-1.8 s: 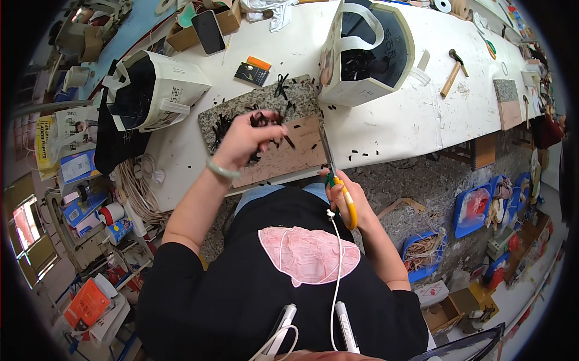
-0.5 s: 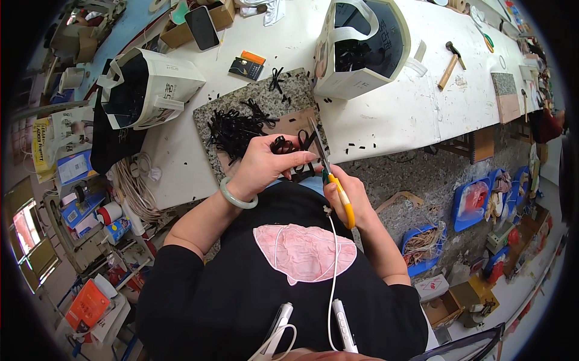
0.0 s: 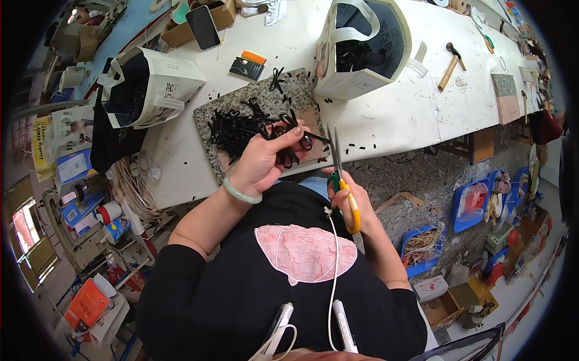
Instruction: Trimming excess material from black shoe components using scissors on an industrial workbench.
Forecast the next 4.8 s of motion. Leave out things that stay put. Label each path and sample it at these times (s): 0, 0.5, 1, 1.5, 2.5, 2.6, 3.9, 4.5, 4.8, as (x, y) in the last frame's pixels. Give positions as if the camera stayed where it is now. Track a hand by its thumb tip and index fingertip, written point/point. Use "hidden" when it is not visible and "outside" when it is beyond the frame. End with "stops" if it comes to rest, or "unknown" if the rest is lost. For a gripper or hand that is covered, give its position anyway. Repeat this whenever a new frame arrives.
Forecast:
yellow and green scissors: (340, 179) (334, 177) (338, 177) (330, 175) (336, 175) (336, 175) (340, 181) (338, 179) (360, 180)
handful of black ribbon bows: (288, 141) (291, 145) (291, 143) (290, 142) (288, 139) (289, 139) (288, 146) (290, 146) (334, 84)
black ribbon bow: (277, 80) (277, 80) (277, 80) (274, 71) (313, 147) (313, 147) (307, 131) (310, 133) hidden
left hand: (301, 131)/(306, 128) (301, 132)/(306, 128) (301, 134)/(305, 130) (283, 75)/(273, 75) (313, 148)/(314, 145) (313, 149)/(314, 146) (303, 128)/(312, 127) (305, 129)/(312, 126) (348, 74)/(352, 72)
right hand: (335, 187)/(329, 174) (328, 189)/(327, 171) (331, 186)/(326, 182) (325, 183)/(325, 183) (330, 182)/(328, 172) (330, 183)/(328, 173) (336, 189)/(331, 179) (331, 188)/(329, 177) (357, 184)/(343, 182)

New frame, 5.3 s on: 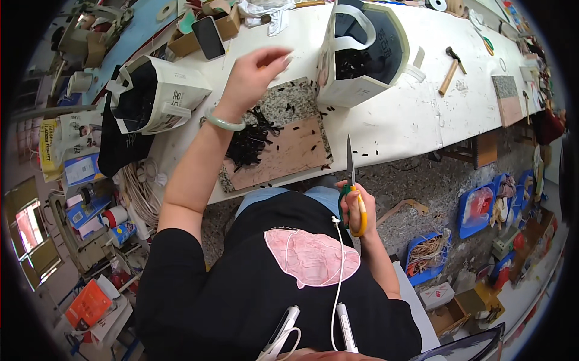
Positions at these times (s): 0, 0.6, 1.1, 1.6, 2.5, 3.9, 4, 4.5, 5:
yellow and green scissors: (353, 188) (334, 180) (335, 180) (338, 182) (337, 188) (333, 182) (332, 182) (334, 187) (339, 190)
black ribbon bow: hidden hidden (312, 150) (313, 154) (307, 141) (288, 145) (291, 148) (292, 154) (297, 156)
black ribbon bow: hidden hidden hidden hidden hidden (307, 149) (309, 155) (312, 161) (315, 161)
left hand: (289, 63)/(290, 54) (278, 122)/(278, 117) (310, 150)/(314, 147) (314, 159)/(317, 153) (304, 143)/(306, 136) (310, 149)/(309, 151) (312, 158)/(313, 157) (316, 163)/(318, 163) (318, 162)/(319, 163)
right hand: (351, 188)/(338, 188) (330, 185)/(323, 184) (329, 183)/(326, 175) (333, 188)/(327, 182) (332, 196)/(328, 186) (329, 186)/(326, 181) (327, 189)/(325, 183) (328, 193)/(326, 187) (332, 196)/(327, 190)

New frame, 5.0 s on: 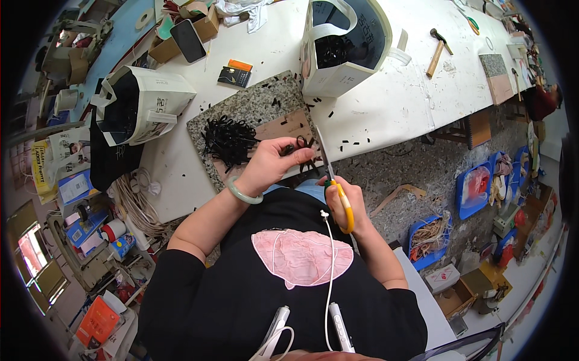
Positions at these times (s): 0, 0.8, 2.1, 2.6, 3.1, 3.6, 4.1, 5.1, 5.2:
yellow and green scissors: (333, 181) (335, 183) (333, 158) (327, 159) (341, 155) (332, 172) (329, 173) (343, 176) (340, 179)
black ribbon bow: (287, 150) (277, 138) hidden hidden hidden hidden hidden hidden hidden
black ribbon bow: (306, 153) (303, 139) hidden hidden hidden hidden hidden hidden hidden
black ribbon bow: hidden hidden hidden (256, 116) (296, 136) (304, 147) (305, 152) (301, 137) (297, 133)
left hand: (308, 154)/(310, 156) (298, 132)/(307, 136) (254, 136)/(255, 131) (258, 112)/(260, 107) (294, 137)/(303, 132) (308, 149)/(306, 144) (309, 154)/(306, 147) (298, 140)/(303, 137) (294, 136)/(299, 133)
right hand: (326, 188)/(321, 182) (327, 192)/(327, 176) (324, 166)/(337, 155) (315, 166)/(326, 152) (324, 168)/(332, 145) (328, 181)/(327, 168) (325, 183)/(326, 168) (337, 183)/(331, 175) (340, 185)/(331, 175)

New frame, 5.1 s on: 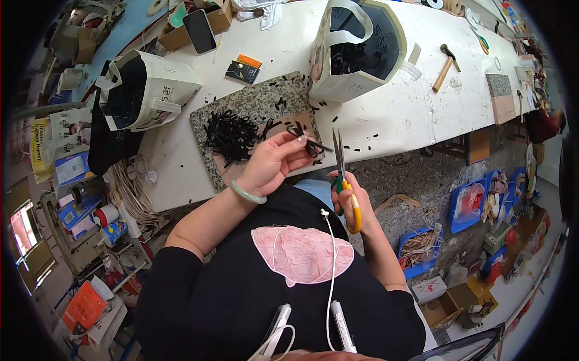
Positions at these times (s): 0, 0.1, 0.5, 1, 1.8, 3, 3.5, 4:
yellow and green scissors: (344, 182) (341, 185) (336, 183) (366, 181) (374, 111) (373, 116) (373, 116) hidden
black ribbon bow: (306, 140) (302, 135) (305, 138) (330, 93) hidden hidden hidden hidden
pile of black ribbon bows: (231, 135) (231, 135) (231, 135) (231, 135) (232, 135) (221, 99) (221, 105) (221, 105)
small black box: (242, 72) (242, 72) (242, 72) (242, 72) (242, 72) (241, 63) (217, 160) (204, 222)
orange lighter: (249, 61) (249, 61) (249, 61) (249, 61) (249, 61) hidden (236, 144) (208, 192)
left hand: (303, 143)/(307, 140) (299, 138)/(304, 136) (299, 141)/(302, 137) (335, 88)/(337, 83) (230, 149)/(206, 136) (240, 125)/(209, 108) (223, 159)/(224, 151) (214, 212)/(212, 204)
right hand: (337, 188)/(330, 180) (339, 190)/(331, 180) (329, 191)/(330, 176) (359, 185)/(349, 174) (370, 126)/(373, 115) (248, 73)/(260, 64) (231, 157)/(232, 143) (210, 204)/(211, 195)

